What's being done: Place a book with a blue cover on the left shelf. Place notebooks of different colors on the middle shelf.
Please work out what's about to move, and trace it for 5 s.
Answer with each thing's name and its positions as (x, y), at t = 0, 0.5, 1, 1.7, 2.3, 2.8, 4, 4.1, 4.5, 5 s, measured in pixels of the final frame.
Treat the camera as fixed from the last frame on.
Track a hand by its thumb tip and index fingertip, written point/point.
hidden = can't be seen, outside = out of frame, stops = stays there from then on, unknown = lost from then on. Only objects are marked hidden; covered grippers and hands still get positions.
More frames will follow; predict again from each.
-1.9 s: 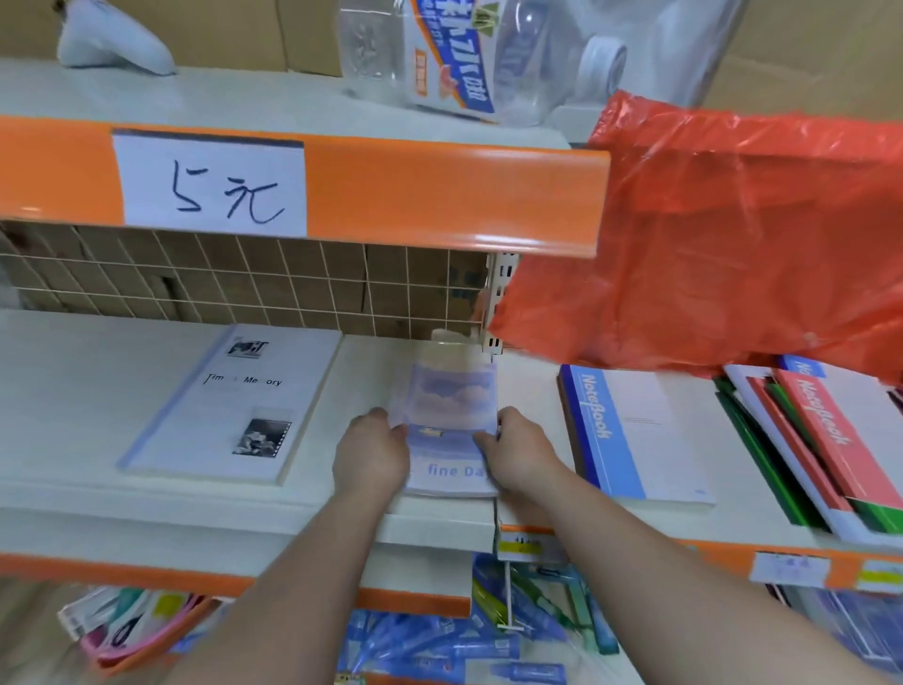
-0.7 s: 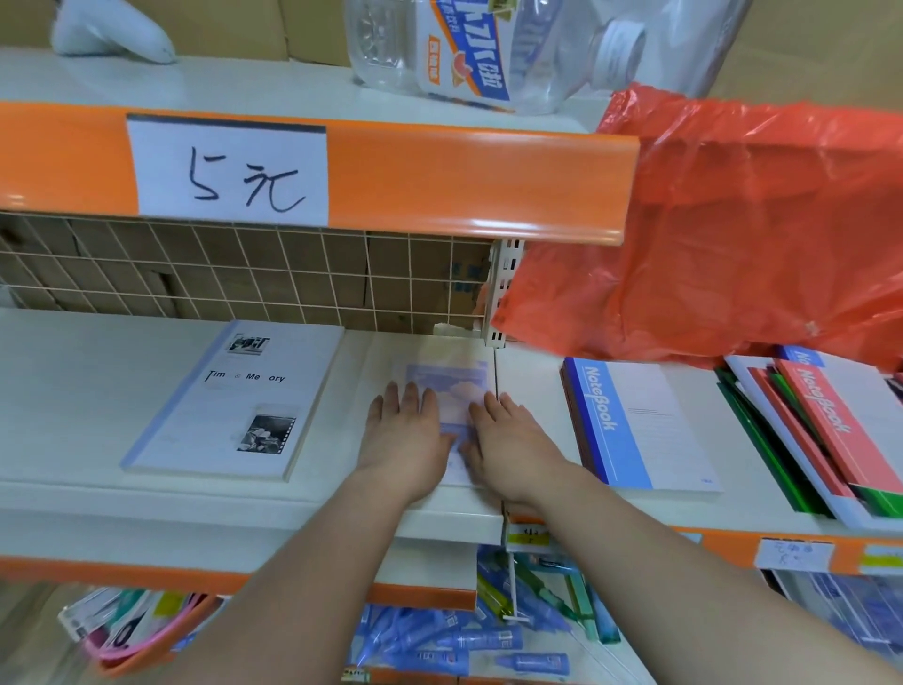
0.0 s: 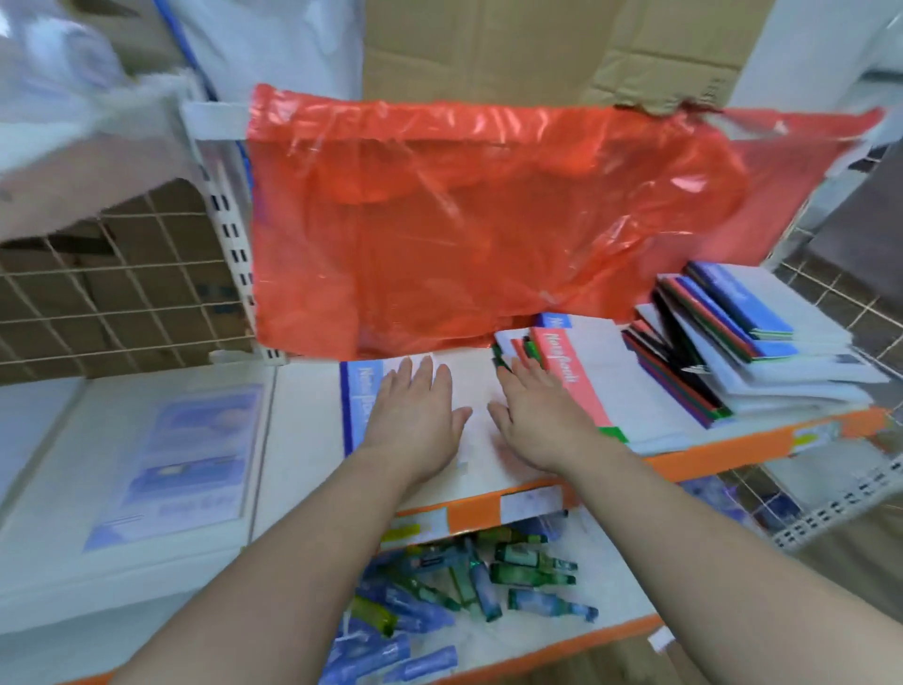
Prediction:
red and white notebook: (593, 374) (593, 374) (600, 381) (491, 402) (490, 407) (451, 467) hidden hidden hidden hidden
green and white notebook: hidden hidden hidden (608, 382) (609, 378) (498, 410) (472, 473) stops
gray and white notebook: hidden hidden hidden hidden hidden (609, 377) (491, 411) stops
blue and white notebook: (562, 321) (562, 321) (562, 321) (562, 321) (562, 321) (562, 321) (594, 364) stops
left hand: (465, 404)/(440, 361) (534, 415)/(499, 379) (517, 411)/(487, 385) (470, 398)/(471, 377) (470, 402)/(472, 384) (465, 399)/(470, 387) (464, 395)/(462, 380) stops
right hand: (490, 398)/(499, 360) (557, 414)/(571, 383) (587, 408)/(576, 389) (583, 423)/(590, 392) (595, 406)/(580, 386) (566, 403)/(576, 380) (558, 390)/(583, 387) (560, 389)/(583, 383) (556, 385)/(579, 377) (568, 405)/(576, 378)

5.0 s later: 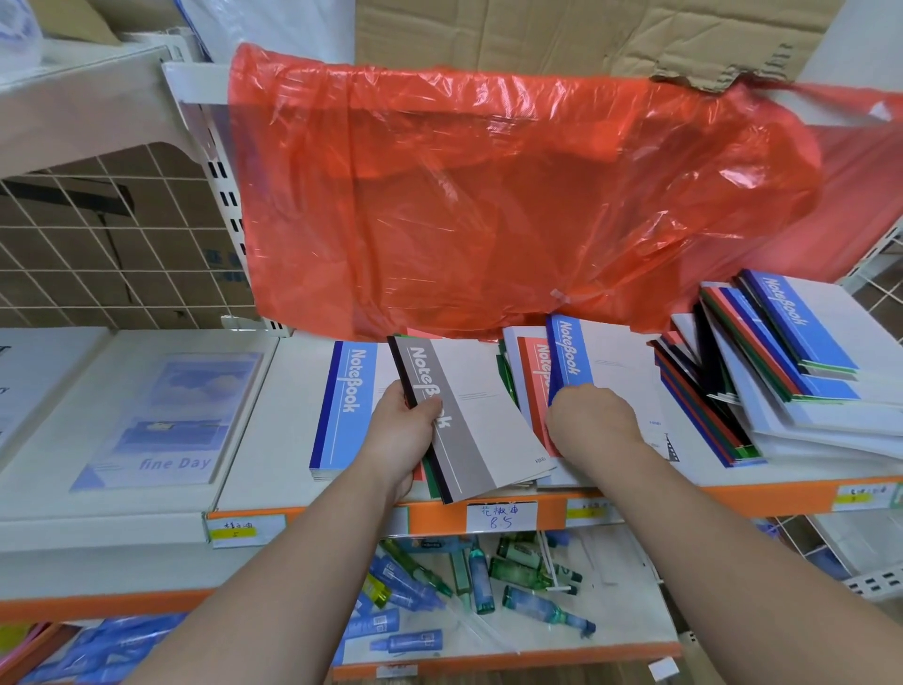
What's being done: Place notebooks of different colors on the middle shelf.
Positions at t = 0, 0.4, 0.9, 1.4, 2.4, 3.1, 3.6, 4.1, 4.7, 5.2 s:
gray and white notebook: (471, 415) (479, 442) (489, 476) hidden hidden hidden hidden hidden hidden hidden
blue and white notebook: (605, 376) (467, 402) (485, 370) (590, 341) (392, 392) (368, 397) (367, 399) (368, 399) (377, 400) (377, 400)
left hand: (436, 397)/(438, 380) (432, 376)/(443, 384) (462, 366)/(466, 352) (540, 346)/(538, 325) (355, 381)/(341, 388) (347, 385)/(327, 395) (350, 389)/(328, 401) (351, 392)/(330, 405) (394, 370)/(371, 349) (505, 394)/(480, 371)
right hand: (555, 419)/(572, 391) (499, 525)/(480, 495) (527, 367)/(514, 372) (610, 355)/(608, 340) (431, 391)/(441, 384) (404, 397)/(426, 396) (408, 398)/(431, 392) (410, 399)/(430, 396) (451, 377)/(472, 352) (541, 405)/(577, 382)

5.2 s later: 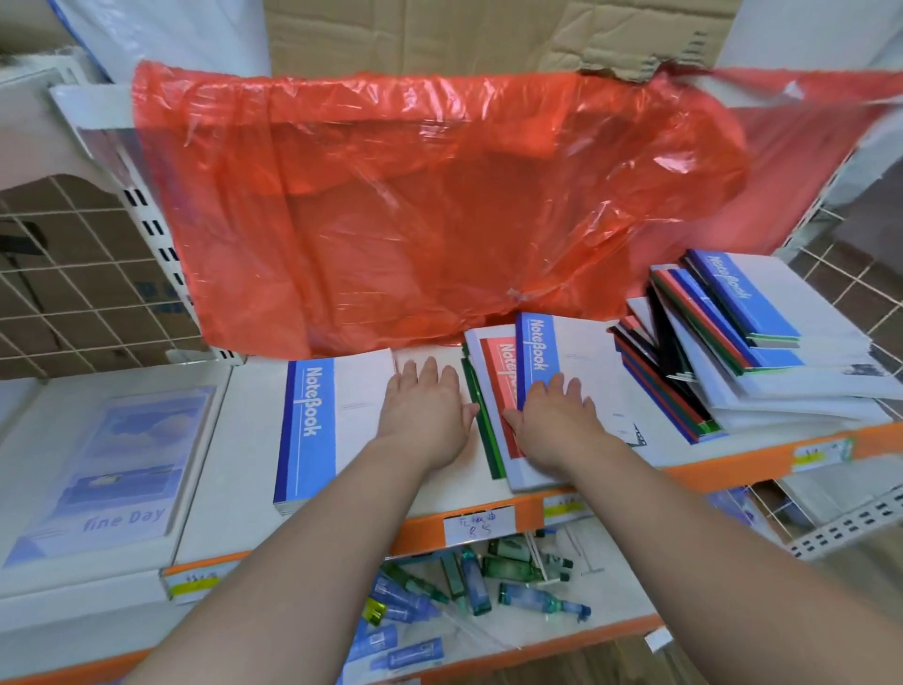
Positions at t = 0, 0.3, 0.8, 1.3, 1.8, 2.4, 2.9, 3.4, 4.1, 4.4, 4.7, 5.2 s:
blue and white notebook: (574, 371) (573, 373) (495, 400) (466, 405) (458, 408) (404, 473) (381, 481) (404, 475) hidden hidden hidden hidden
gray and white notebook: hidden hidden (584, 377) (584, 377) (551, 380) (444, 414) (433, 413) hidden hidden hidden hidden hidden
red and white notebook: (502, 384) (502, 384) (502, 384) (502, 384) (502, 384) (502, 384) (544, 386) (445, 402) (515, 327) (548, 350) (549, 344) (446, 341)
left hand: (471, 400)/(445, 379) (474, 401)/(452, 396) (460, 415)/(480, 393) (424, 414)/(442, 392) (425, 417)/(442, 395) (402, 417)/(422, 397) (383, 415)/(399, 395) (404, 385)/(417, 392) (480, 325)/(475, 313) (513, 353)/(508, 332) (511, 350)/(507, 330) (407, 337)/(387, 336)
right hand: (510, 406)/(543, 377) (532, 405)/(536, 397) (507, 412)/(511, 413) (515, 403)/(548, 397) (537, 416)/(522, 392) (513, 423)/(537, 412) (511, 418)/(524, 409) (425, 440)/(428, 431) (551, 335)/(547, 325) (574, 349)/(570, 332) (575, 352)/(568, 336) (482, 339)/(476, 326)

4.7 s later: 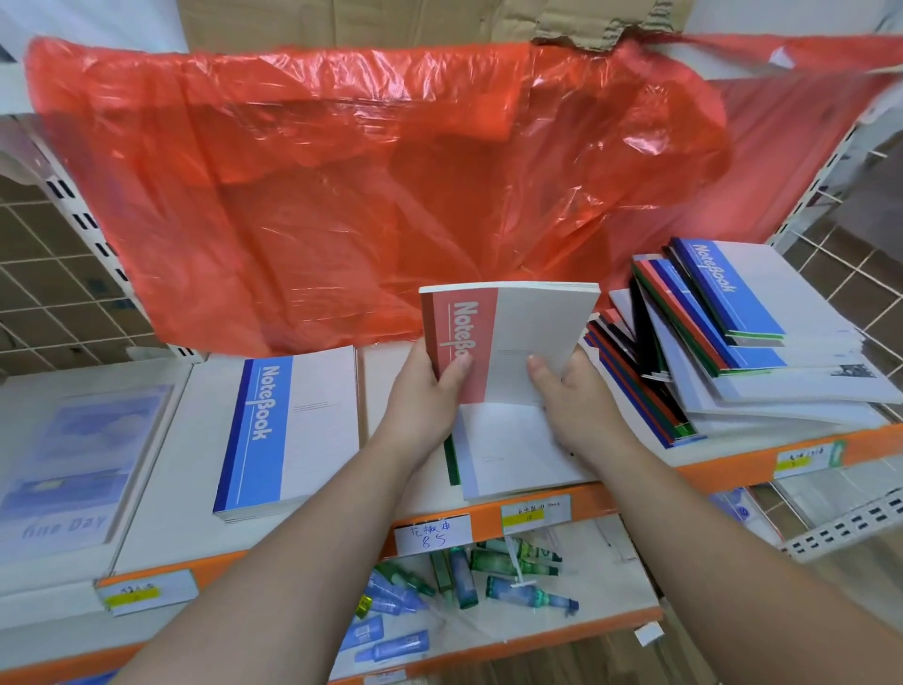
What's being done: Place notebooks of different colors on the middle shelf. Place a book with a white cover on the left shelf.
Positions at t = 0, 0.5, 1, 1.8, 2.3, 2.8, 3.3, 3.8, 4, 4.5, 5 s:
red and white notebook: (506, 343) (376, 343) (268, 413) (282, 424) stops
white 'Time Memory' book: (522, 441) (522, 441) (522, 441) (522, 441) (522, 441) (522, 441) (502, 409) (558, 409) (564, 414) (266, 479) outside
left hand: (464, 349)/(462, 328) (347, 338)/(328, 336) (243, 394)/(230, 412) (253, 403)/(237, 420) (252, 407)/(236, 426) (386, 395)/(362, 353) (479, 419)/(452, 412) (471, 412)/(469, 405) (456, 410)/(458, 403) (248, 450)/(250, 440) outside
right hand: (533, 351)/(528, 334) (431, 339)/(427, 324) (342, 392)/(342, 389) (345, 409)/(352, 417) (344, 408)/(351, 421) (396, 398)/(415, 370) (546, 409)/(568, 395) (585, 390)/(599, 408) (592, 392)/(598, 412) (412, 407)/(410, 426) (46, 459)/(45, 466)

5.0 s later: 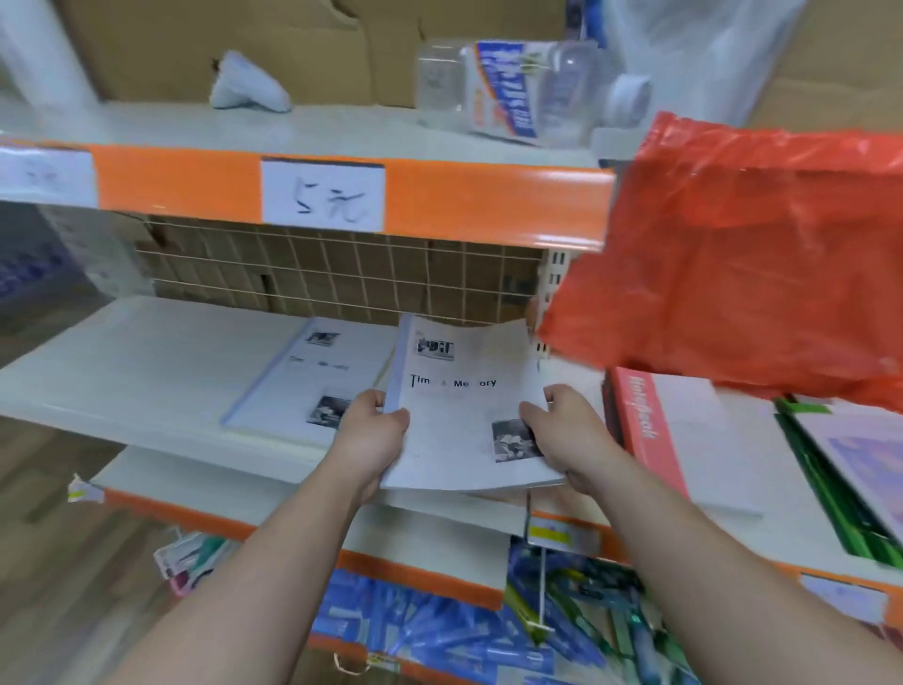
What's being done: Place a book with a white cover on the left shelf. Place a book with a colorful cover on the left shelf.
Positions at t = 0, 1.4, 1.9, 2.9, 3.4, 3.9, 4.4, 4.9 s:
white 'Time Memory' book: (468, 404) (324, 375) stops
left hand: (401, 413)/(402, 408) (268, 370)/(262, 373) (266, 374)/(251, 380) (310, 360)/(308, 328) (433, 399)/(433, 355) (642, 475)/(618, 415) (746, 453)/(712, 409) (831, 462)/(784, 424)
right hand: (527, 401)/(529, 406) (350, 376)/(365, 383) (346, 387)/(366, 393) (338, 372)/(366, 351) (450, 410)/(480, 380) (673, 472)/(694, 430) (782, 464)/(799, 433) (873, 466)/(880, 436)

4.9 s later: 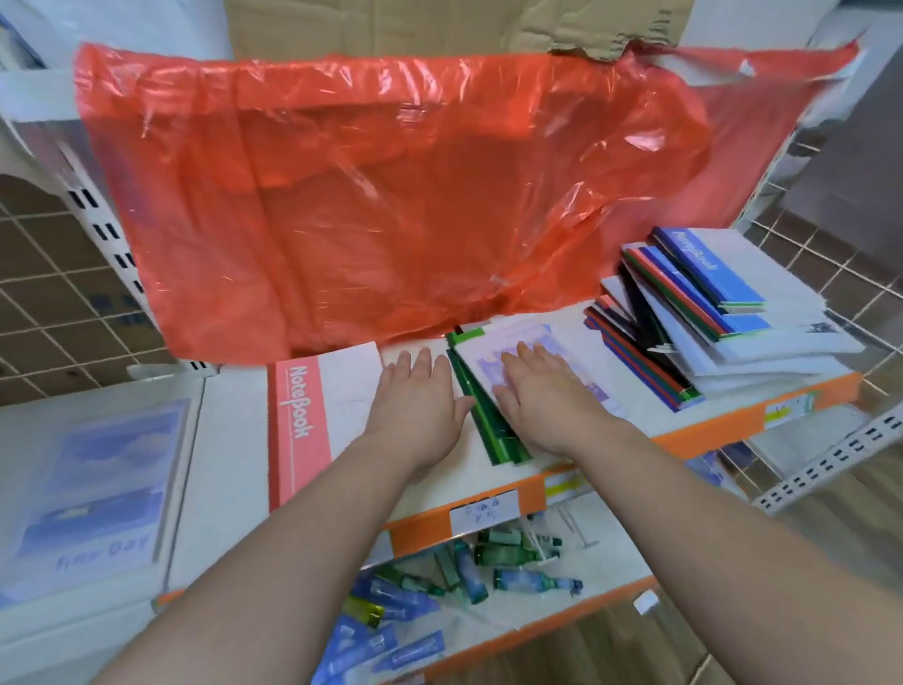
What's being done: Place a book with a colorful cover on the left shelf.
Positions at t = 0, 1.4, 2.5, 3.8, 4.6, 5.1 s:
colorful lantern-cover book: (543, 370) (539, 376) (544, 368) (90, 502) (94, 490) (93, 493)
left hand: (466, 394)/(436, 369) (519, 395)/(514, 407) (506, 385)/(504, 373) (4, 525)/(5, 535) (29, 528)/(5, 547) (28, 531)/outside
right hand: (497, 383)/(505, 350) (552, 384)/(588, 361) (580, 351)/(581, 357) (152, 491)/(175, 503) (143, 485)/(179, 482) (152, 487)/(186, 478)

